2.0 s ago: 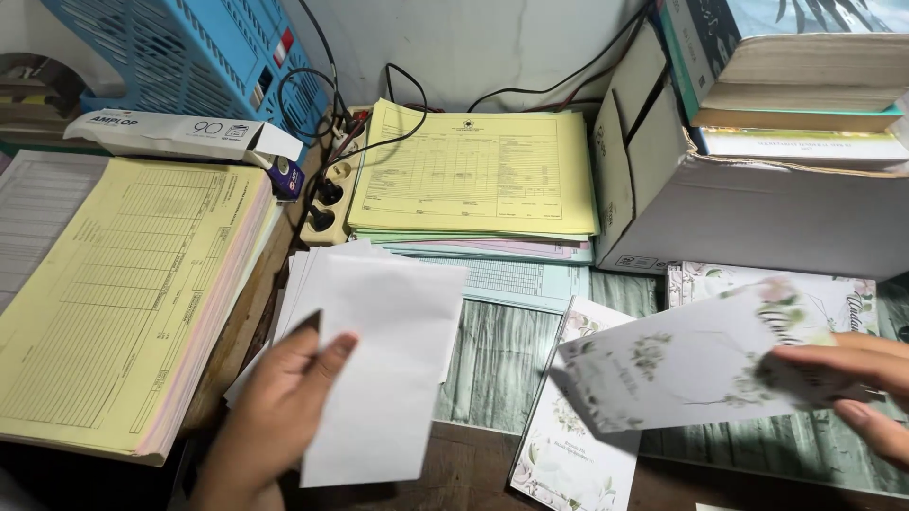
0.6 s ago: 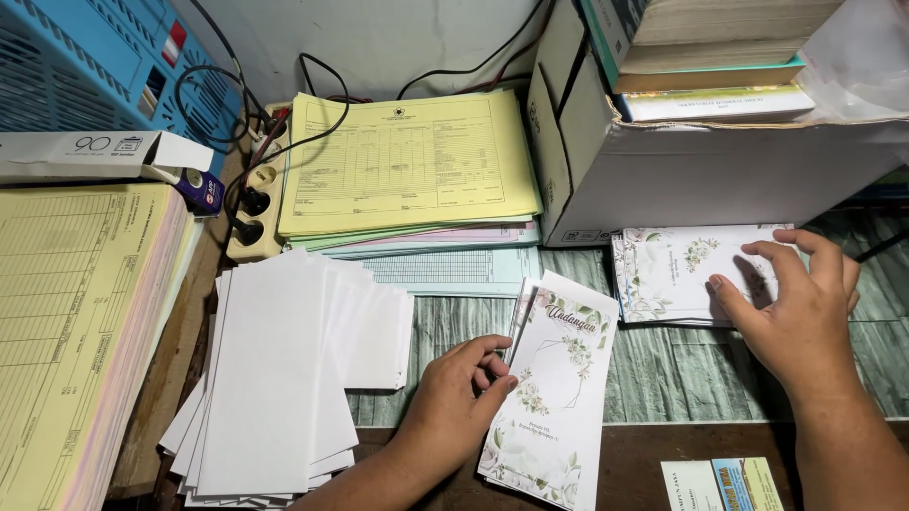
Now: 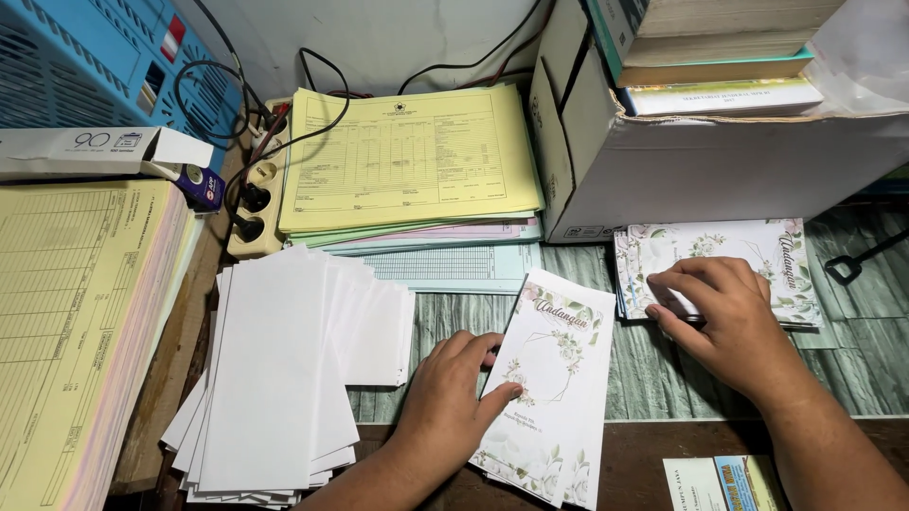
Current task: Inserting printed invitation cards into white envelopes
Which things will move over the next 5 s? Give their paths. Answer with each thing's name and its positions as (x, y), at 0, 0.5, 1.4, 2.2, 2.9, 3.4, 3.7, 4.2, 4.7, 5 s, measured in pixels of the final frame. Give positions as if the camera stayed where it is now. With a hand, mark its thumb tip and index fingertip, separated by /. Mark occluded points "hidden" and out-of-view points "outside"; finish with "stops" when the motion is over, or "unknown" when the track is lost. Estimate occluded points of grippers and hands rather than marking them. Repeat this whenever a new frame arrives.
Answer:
floral invitation card: (543, 386) (558, 389) (506, 355) (563, 339) (732, 283) (728, 298) stops
white envelope: hidden (602, 294) (697, 372) (538, 396) (274, 378) stops
floral invitation card: hidden (552, 396) (552, 396) (552, 396) (552, 396) (552, 396) (541, 388) (547, 386) (546, 386) (500, 329)
white envelope: hidden hidden hidden hidden hidden hidden hidden (600, 287) (609, 290) (637, 375)
left hand: (517, 389)/(501, 342) (503, 355)/(513, 357) (458, 340)/(482, 337) (495, 364)/(506, 388) (275, 371)/(209, 319) (539, 387)/(488, 332) (516, 383)/(495, 347) (502, 351)/(510, 356) (495, 340)/(500, 349) (465, 325)/(460, 315)
right hand: (655, 315)/(653, 284) (647, 322)/(633, 331) (767, 310)/(744, 301) (640, 363)/(605, 350) (762, 305)/(766, 272) (709, 323)/(719, 282) (643, 349)/(638, 310) (639, 330)/(629, 324) (644, 333)/(650, 355) (732, 326)/(742, 315)

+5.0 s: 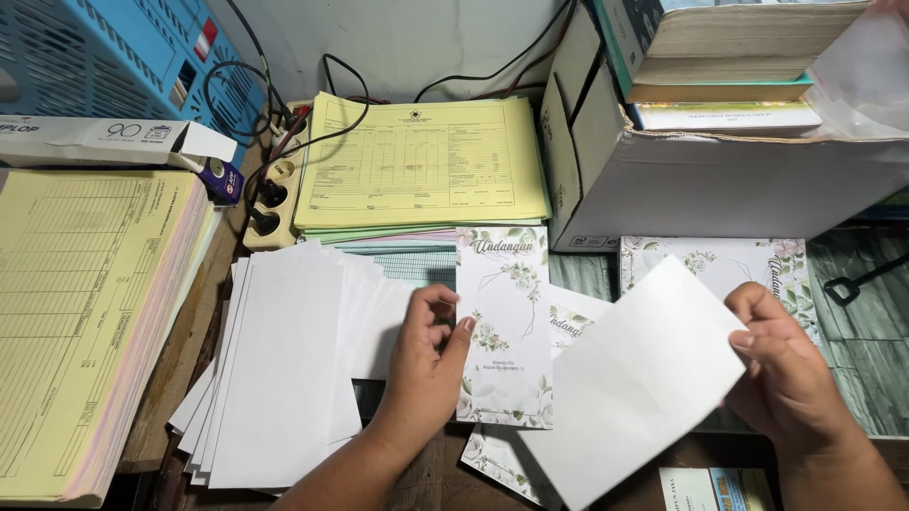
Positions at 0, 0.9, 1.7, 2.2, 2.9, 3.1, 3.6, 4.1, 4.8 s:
floral invitation card: (504, 326) (574, 309) (737, 273) (720, 283) (730, 285) stops
white envelope: (635, 380) (545, 404) (517, 356) (351, 326) (277, 349) stops
floral invitation card: (511, 451) (511, 451) (511, 451) (511, 451) (511, 451) (545, 392) (550, 387) (535, 363) (540, 347)
white envelope: hidden hidden hidden hidden hidden hidden (608, 296) (612, 356) (598, 418)
left hand: (470, 323)/(466, 313) (526, 380)/(550, 395) (489, 332)/(508, 355) (327, 322)/(311, 287) (479, 388)/(462, 345) (532, 407)/(494, 364) (508, 364)/(511, 367) (484, 340)/(490, 347) (506, 365)/(527, 343)
right hand: (729, 336)/(739, 326) (682, 363)/(645, 303) (788, 292)/(824, 291) (767, 292)/(801, 315) (729, 292)/(751, 265) (688, 312)/(700, 279) (647, 332)/(633, 297) (649, 333)/(645, 350) (672, 351)/(655, 332)

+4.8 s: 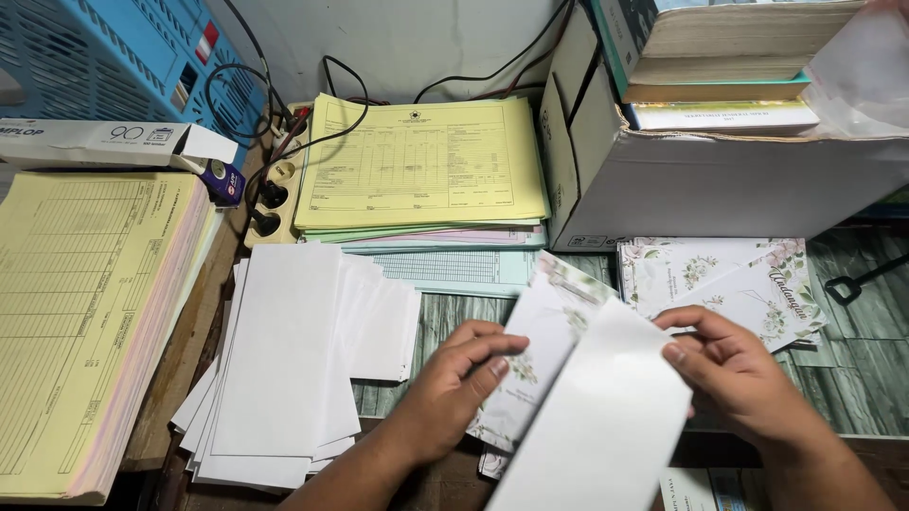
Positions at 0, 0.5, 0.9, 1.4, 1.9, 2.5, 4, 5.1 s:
floral invitation card: (537, 348) (606, 319) (653, 335) (720, 319) (713, 319) (715, 294) (722, 284) (722, 284)
white envelope: (596, 419) (558, 421) (328, 352) (274, 357) stops
floral invitation card: (546, 394) (546, 394) (546, 394) (546, 394) (546, 394) (547, 391) (547, 401) (566, 324)
white envelope: hidden hidden hidden hidden hidden hidden (620, 331) (552, 422)
left hand: (503, 366)/(525, 344) (526, 385)/(540, 400) (290, 342)/(282, 364) (394, 367)/(371, 303) (504, 379)/(510, 354) (531, 400)/(504, 344) (503, 358)/(501, 372) (532, 385)/(545, 383)
right hand: (669, 352)/(653, 333) (658, 362)/(633, 365) (754, 327)/(747, 306) (756, 328)/(787, 275) (754, 390)/(720, 298) (705, 351)/(699, 286) (650, 359)/(661, 384) (650, 387)/(607, 346)

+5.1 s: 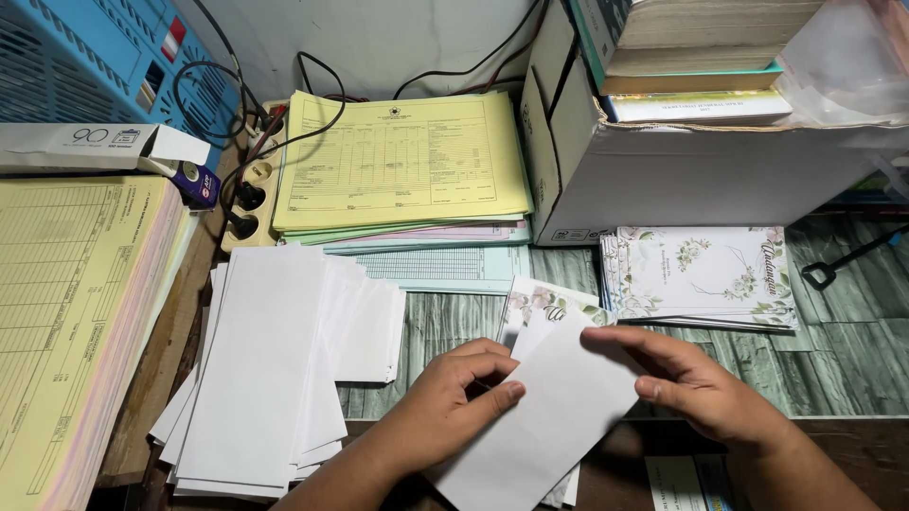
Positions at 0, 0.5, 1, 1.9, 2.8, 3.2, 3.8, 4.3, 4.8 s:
floral invitation card: (551, 321) (610, 356) (715, 273) (705, 276) (705, 276) (705, 276) (705, 276) (705, 276) hidden
white envelope: (540, 419) (517, 401) (274, 356) (262, 360) stops
floral invitation card: (525, 304) (525, 304) (525, 304) (542, 392) (542, 394) (519, 333) (595, 313) (619, 339) (720, 271)
white envelope: hidden hidden hidden hidden (622, 324) (596, 367) (586, 419) (588, 426) (527, 367)
left hand: (519, 383)/(533, 379) (475, 377)/(488, 382) (236, 332)/(190, 300) (529, 400)/(499, 345) (502, 358)/(502, 366) (469, 323)/(472, 328) (538, 406)/(551, 390) (535, 409)/(540, 412) (472, 330)/(484, 346)
right hand: (636, 380)/(593, 340) (669, 354)/(660, 345) (800, 296)/(796, 303) (707, 325)/(732, 293) (637, 345)/(644, 368) (669, 350)/(703, 373) (635, 384)/(608, 347) (663, 351)/(639, 366) (778, 268)/(793, 248)

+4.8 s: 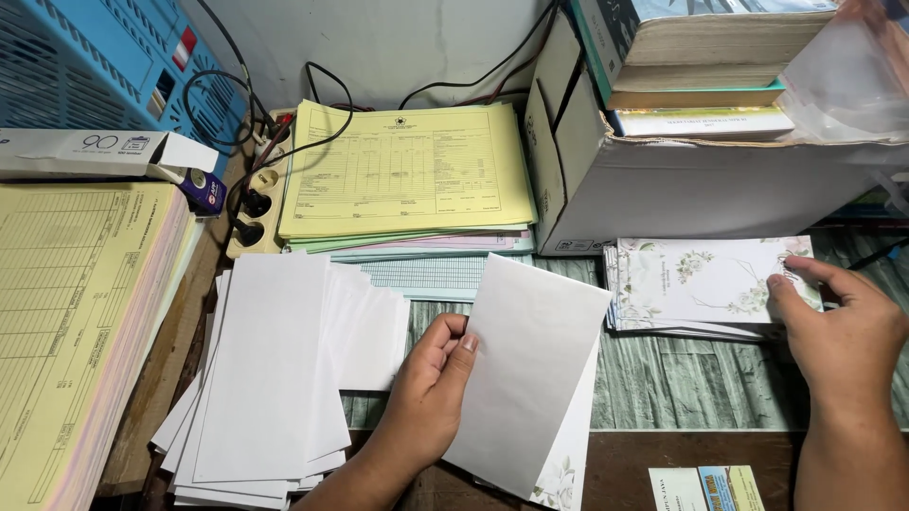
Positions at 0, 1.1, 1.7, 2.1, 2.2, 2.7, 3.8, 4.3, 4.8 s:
floral invitation card: (717, 281) (690, 281) stops
white envelope: (527, 375) (270, 375) stops
floral invitation card: (568, 461) (568, 461) (539, 391) (535, 398) (533, 396) (534, 390) (458, 319) (567, 303) (573, 361)
white envelope: hidden hidden hidden hidden hidden (576, 288) (634, 412) (518, 404) (415, 395)
left hand: (473, 338)/(484, 354) (354, 371)/(323, 318) (534, 406)/(502, 341) (521, 403)/(502, 342) (517, 402)/(506, 347) (496, 357)/(511, 341) (417, 318)/(441, 304) (507, 354)/(519, 385) (398, 358)/(404, 392)
right hand: (775, 279)/(789, 259) (590, 349)/(591, 312) (553, 358)/(573, 314) (553, 365)/(564, 319) (554, 368)/(561, 318) (603, 321)/(597, 316) (677, 329)/(652, 320) (640, 332)/(607, 324) (655, 356)/(623, 323)

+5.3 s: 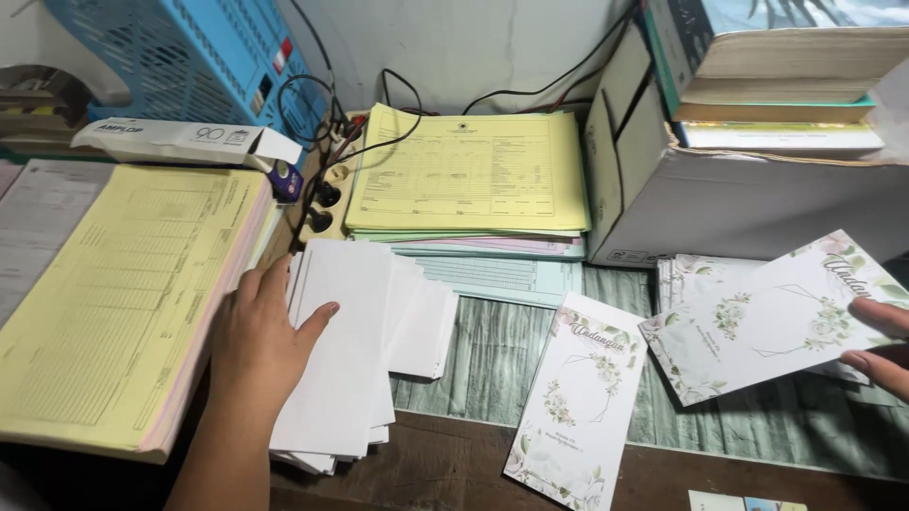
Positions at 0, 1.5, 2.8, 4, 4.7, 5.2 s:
floral invitation card: (575, 405) (571, 401) (541, 345) (571, 310) (609, 308) (568, 415)
white envelope: hidden hidden (602, 402) (581, 415) (579, 405) (428, 340)
left hand: (332, 308)/(285, 258) (546, 400)/(533, 358) (490, 318)/(501, 324) (552, 374)/(559, 377) (542, 370)/(553, 381) (395, 313)/(399, 317)
right hand: (847, 358)/(858, 299) (642, 380)/(635, 322) (657, 388)/(657, 355) (707, 393)/(661, 313) (671, 385)/(628, 366) (632, 385)/(626, 354)

